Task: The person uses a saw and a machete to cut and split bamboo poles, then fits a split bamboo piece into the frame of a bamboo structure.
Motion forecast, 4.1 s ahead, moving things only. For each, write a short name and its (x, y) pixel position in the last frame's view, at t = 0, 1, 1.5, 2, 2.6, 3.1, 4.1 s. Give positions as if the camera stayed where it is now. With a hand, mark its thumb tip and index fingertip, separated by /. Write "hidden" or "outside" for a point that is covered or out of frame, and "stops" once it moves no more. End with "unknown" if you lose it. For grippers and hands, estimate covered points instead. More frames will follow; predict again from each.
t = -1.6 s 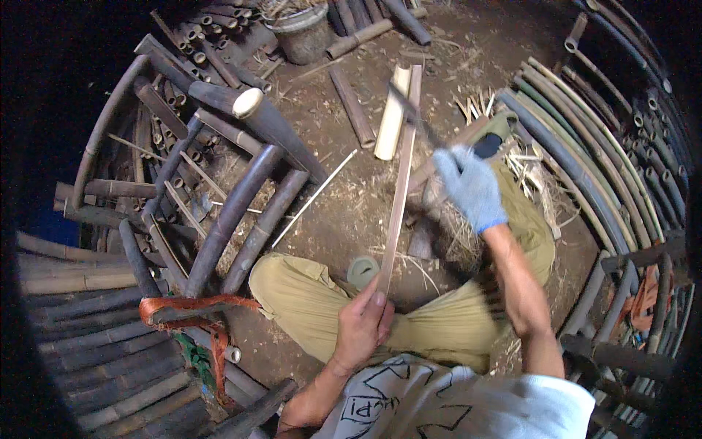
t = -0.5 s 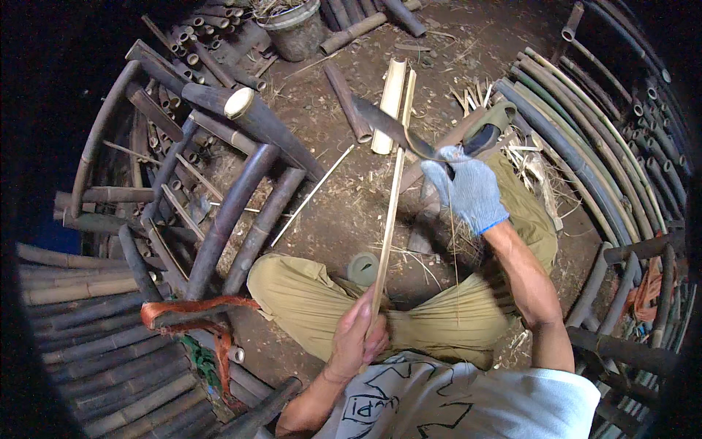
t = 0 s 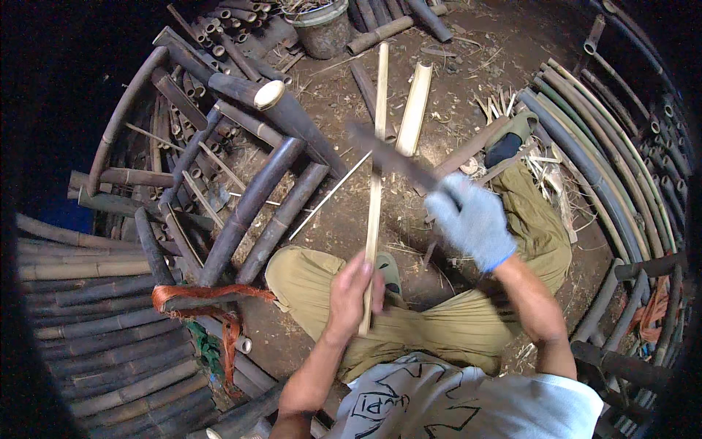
thin split bamboo strip: (375, 192) (294, 217) (408, 260) (401, 204) (384, 280) (407, 216) (397, 195)
machete: (415, 172) (482, 109) (465, 156) (411, 216) (509, 121) (414, 209) (409, 221)
left hand: (367, 261)/(378, 248) (336, 320)/(342, 307) (389, 255)/(401, 238) (389, 260)/(394, 249) (354, 340)/(362, 335) (402, 251)/(415, 256) (394, 234)/(406, 236)
right hand: (429, 199)/(445, 197) (475, 138)/(481, 151) (445, 159)/(449, 175) (415, 234)/(439, 224) (513, 135)/(515, 150) (416, 228)/(440, 217) (416, 233)/(435, 224)

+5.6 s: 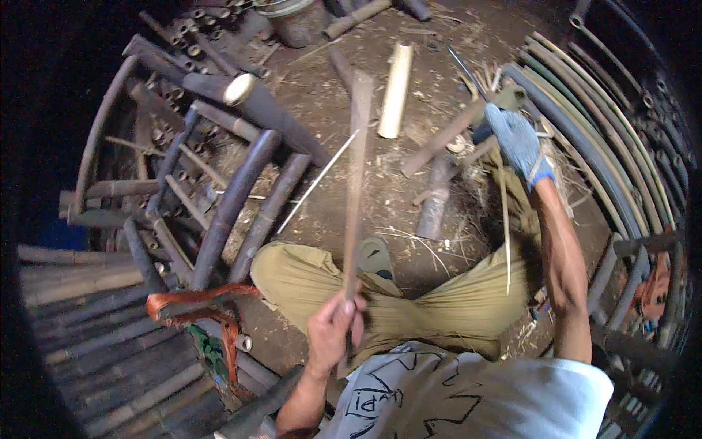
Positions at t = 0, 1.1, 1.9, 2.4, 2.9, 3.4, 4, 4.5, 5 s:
thin split bamboo strip: (354, 214) (374, 186) (346, 190) (363, 239) (283, 237) (209, 235) (247, 169) (219, 189) (213, 198)
machete: (483, 97) (390, 207) (378, 219) (404, 156) (455, 101) (409, 200) (431, 188) stops
left hand: (350, 301)/(355, 287) (367, 235)/(375, 217) (348, 237)/(358, 250) (360, 273)/(359, 253) (288, 309)/(297, 300) (205, 243)/(205, 248) (213, 224)/(213, 233) (203, 218)/(206, 232) (201, 222)/(197, 227)
right hand: (478, 114)/(490, 133) (398, 227)/(419, 213) (387, 236)/(414, 221) (407, 189)/(430, 188) (466, 129)/(473, 138) (426, 210)/(429, 199) (441, 209)/(443, 190) (442, 210)/(445, 189) (442, 212)/(445, 195)

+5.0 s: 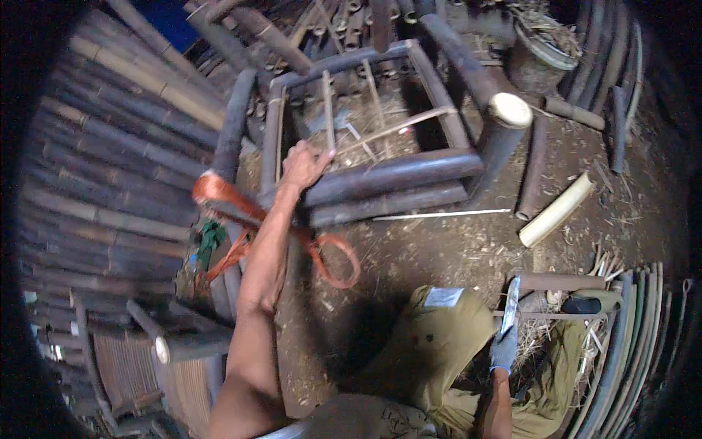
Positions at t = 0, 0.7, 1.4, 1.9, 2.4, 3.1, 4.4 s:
thin split bamboo strip: (362, 143) (353, 137) (353, 144) (352, 130) (368, 137) (360, 139) (341, 165)
machete: (509, 313) (509, 313) (509, 317) (480, 308) stops
left hand: (331, 151)/(320, 148) (401, 122)/(398, 108) (403, 117)/(394, 123) (379, 125)/(364, 143) (380, 138)/(361, 159) (383, 140)/(368, 154) (383, 203)/(375, 161)
right hand: (500, 332)/(512, 322) (499, 334)/(514, 324) (498, 336)/(516, 327) (392, 120)/(407, 111) (393, 130)/(419, 143) (389, 134)/(411, 140) (425, 192)/(432, 157)

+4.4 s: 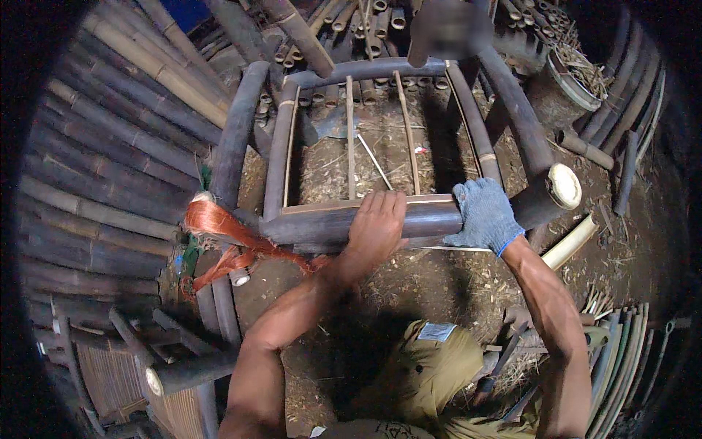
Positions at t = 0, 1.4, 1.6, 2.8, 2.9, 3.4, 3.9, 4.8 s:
thin split bamboo strip: (371, 202) (379, 182) stops
left hand: (404, 239)/(403, 194) (292, 184)/(284, 189) (296, 181)/(286, 185) (306, 187)/(299, 165) (302, 184)/(293, 165) (306, 169)/(286, 157) (348, 221)/(346, 226) (496, 146)/(495, 151)
right hand: (451, 234)/(464, 199) (343, 166)/(360, 144) (292, 145)/(313, 133) (279, 130)/(296, 131) (279, 132)/(293, 135) (283, 119)/(292, 119) (485, 178)/(511, 169) (472, 176)/(484, 180)

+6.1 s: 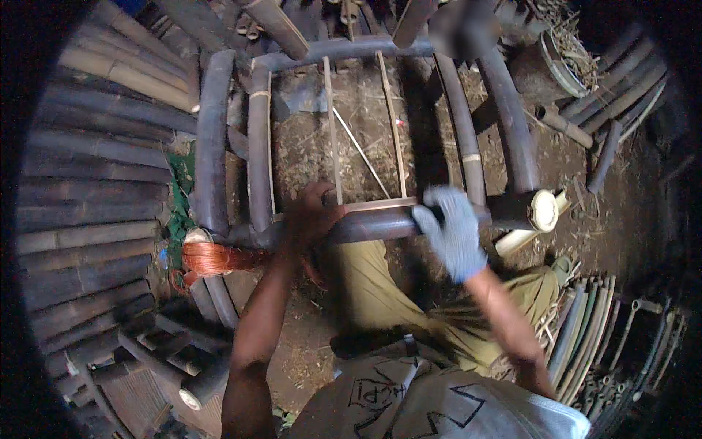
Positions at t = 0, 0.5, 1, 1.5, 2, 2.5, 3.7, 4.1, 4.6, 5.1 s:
strand of orange twine: hidden (385, 249) (512, 294) (426, 180) (414, 186) (579, 341) (479, 292) (426, 267) (410, 199) (390, 235)
left hand: (346, 204)/(333, 187) (352, 211)/(356, 190) (448, 248)/(455, 230) (409, 177)/(414, 175) (402, 172)/(409, 178) (426, 207)/(424, 174) (393, 229)/(408, 214) (414, 211)/(416, 208) (402, 210)/(399, 197) (394, 204)/(389, 203)
right hand: (421, 213)/(434, 202) (415, 264)/(410, 262) (556, 370)/(569, 353) (416, 183)/(417, 183) (433, 215)/(439, 210) (625, 417)/(632, 408) (554, 384)/(546, 383) (507, 314)/(543, 295) (438, 165)/(433, 176) (411, 234)/(421, 243)

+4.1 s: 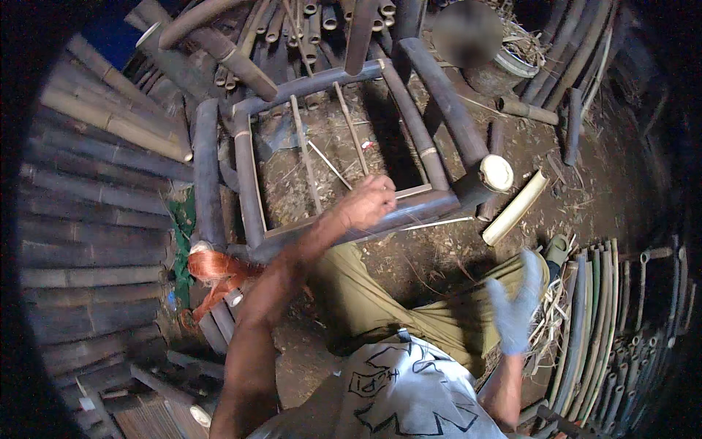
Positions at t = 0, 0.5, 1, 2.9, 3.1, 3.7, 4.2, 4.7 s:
strand of orange twine: (411, 258) (381, 195) (374, 235) (369, 149) (337, 174) (323, 199) (417, 227) (501, 308)
left hand: (390, 209)/(392, 207) (376, 206)/(372, 197) (374, 209)/(371, 210) (288, 176)/(289, 186) (314, 186)/(312, 185) (315, 200)/(314, 206) (318, 192)/(320, 193) (395, 296)/(392, 289)
right hand: (499, 285)/(530, 257) (397, 160)/(397, 172) (389, 227)/(402, 236) (470, 130)/(468, 130) (364, 163)/(367, 165) (334, 199)/(333, 185) (541, 263)/(548, 255) (651, 311)/(650, 303)

